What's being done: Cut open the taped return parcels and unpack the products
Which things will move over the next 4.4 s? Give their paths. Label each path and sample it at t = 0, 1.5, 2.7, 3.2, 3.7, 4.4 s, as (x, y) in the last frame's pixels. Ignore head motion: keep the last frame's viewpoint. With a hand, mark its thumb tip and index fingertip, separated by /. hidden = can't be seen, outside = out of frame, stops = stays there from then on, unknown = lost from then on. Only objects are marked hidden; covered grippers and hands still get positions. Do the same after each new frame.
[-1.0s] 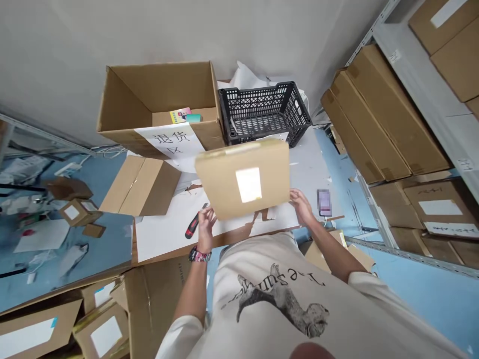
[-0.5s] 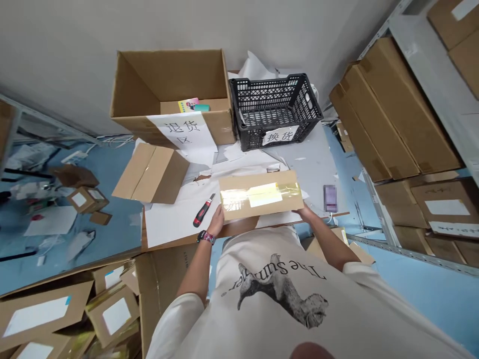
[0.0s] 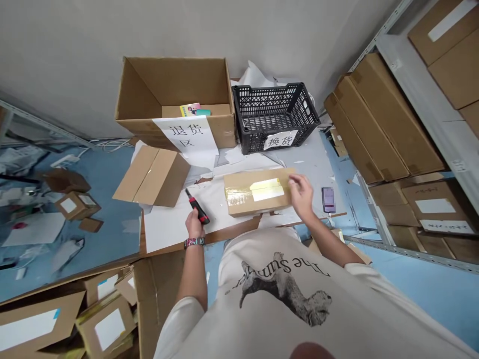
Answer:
red and black utility knife: (198, 208) (246, 196) (251, 196) (254, 194) (288, 188) (313, 184)
left hand: (199, 205)/(200, 212) (237, 205)/(229, 191) (236, 206)/(229, 193) (234, 203)/(227, 186) (235, 200)/(231, 185) (232, 198)/(226, 184)
right hand: (289, 182)/(286, 178) (260, 197)/(245, 191) (262, 198)/(251, 192) (263, 196)/(254, 190) (295, 191)/(284, 188) (314, 189)/(302, 185)

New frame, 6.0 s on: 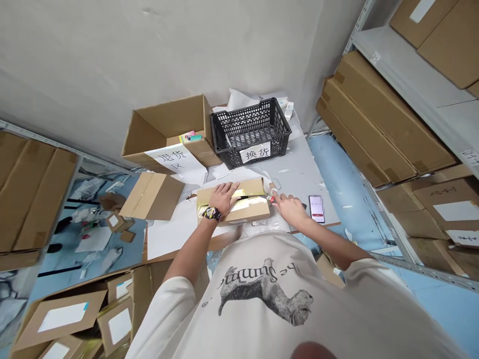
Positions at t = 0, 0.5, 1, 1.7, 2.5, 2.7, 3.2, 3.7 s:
red and black utility knife: (275, 199) (273, 189) (272, 181) (291, 218) (248, 182) (247, 178) (282, 191) (282, 189)
left hand: (239, 196)/(239, 183) (237, 191)/(237, 181) (236, 191)/(237, 181) (260, 207)/(255, 190) (259, 217)/(258, 198) (262, 211)/(257, 194) (261, 217)/(261, 197) (260, 216)/(261, 196)
right hand: (273, 205)/(273, 191) (273, 195)/(270, 183) (274, 185)/(271, 176) (288, 206)/(285, 210) (249, 185)/(250, 184) (247, 181)/(248, 181) (279, 194)/(283, 195) (277, 195)/(281, 194)

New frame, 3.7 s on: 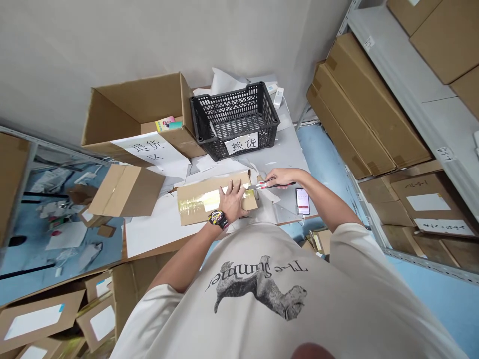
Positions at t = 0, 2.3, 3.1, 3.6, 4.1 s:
cardboard parcel with yellow tape: (216, 197) (204, 198) (222, 202) (220, 205) (214, 204)
red and black utility knife: (269, 184) hidden (156, 216) (160, 215) (151, 228)
left hand: (246, 212)/(247, 191) (230, 202)/(226, 183) (160, 218)/(175, 213) (166, 216)/(180, 213) (150, 228)/(172, 223)

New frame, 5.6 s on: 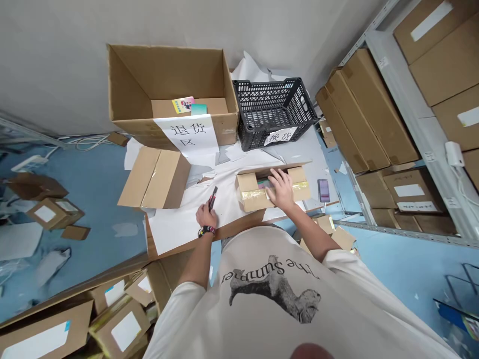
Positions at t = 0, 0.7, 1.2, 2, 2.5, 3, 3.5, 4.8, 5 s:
cardboard parcel with yellow tape: (273, 187) (275, 192) (274, 186) (271, 190) (274, 196) (268, 190) (271, 174) (276, 167) (276, 167)
small green and white product box: hidden (270, 187) (270, 187) (270, 187) (270, 187) (270, 187) (259, 180) (277, 206) (271, 209)
left hand: (212, 209)/(208, 200) (264, 203)/(267, 196) (259, 195)/(250, 198) (254, 215)/(250, 180) (257, 226)/(258, 198) (255, 207)/(254, 212) (254, 200)/(252, 204) unknown
right hand: (267, 188)/(266, 180) (285, 215)/(274, 211) unknown

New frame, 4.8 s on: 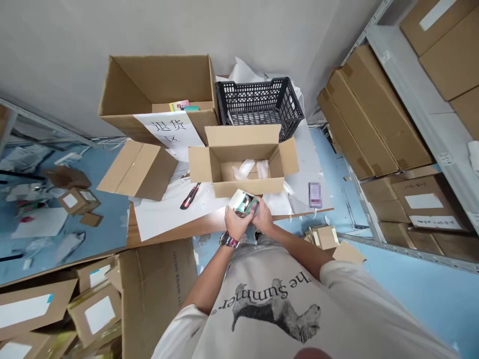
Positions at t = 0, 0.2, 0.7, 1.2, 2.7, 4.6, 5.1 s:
small green and white product box: (243, 203) (241, 206) (242, 205) (238, 206) (239, 206) (234, 210) (234, 210)
right hand: (250, 211)/(251, 197) (250, 214)/(246, 200) (246, 206)/(244, 203) (243, 208)/(244, 202) (243, 211)/(241, 200) (247, 198)/(248, 168) (248, 207)/(246, 176)

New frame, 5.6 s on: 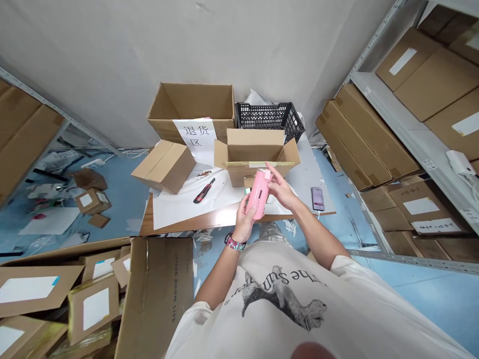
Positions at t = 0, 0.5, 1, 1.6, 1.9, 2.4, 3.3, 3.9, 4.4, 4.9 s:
small green and white product box: (249, 187) (250, 191) (248, 193) (249, 192) (250, 194) (251, 193) (259, 198) (286, 92) (242, 131) (245, 122)
pink bottle: (259, 193) (273, 196) (263, 184) hidden hidden hidden hidden hidden hidden hidden
left hand: (256, 206)/(251, 193) (250, 204)/(252, 193) (252, 205)/(245, 194) (251, 202)/(244, 193) (252, 203)/(245, 189) (254, 204)/(250, 190) (258, 205)/(256, 192) (265, 138)/(268, 120) (242, 143)/(243, 132) (219, 164)/(213, 160)
right hand: (269, 180)/(263, 166) (278, 189)/(279, 178) (267, 182)/(270, 171) (244, 198)/(249, 189) (248, 199)/(250, 188) (253, 191)/(256, 192) (262, 204)/(249, 184) (284, 107)/(285, 86) (243, 138)/(237, 126) (288, 136)/(291, 134)

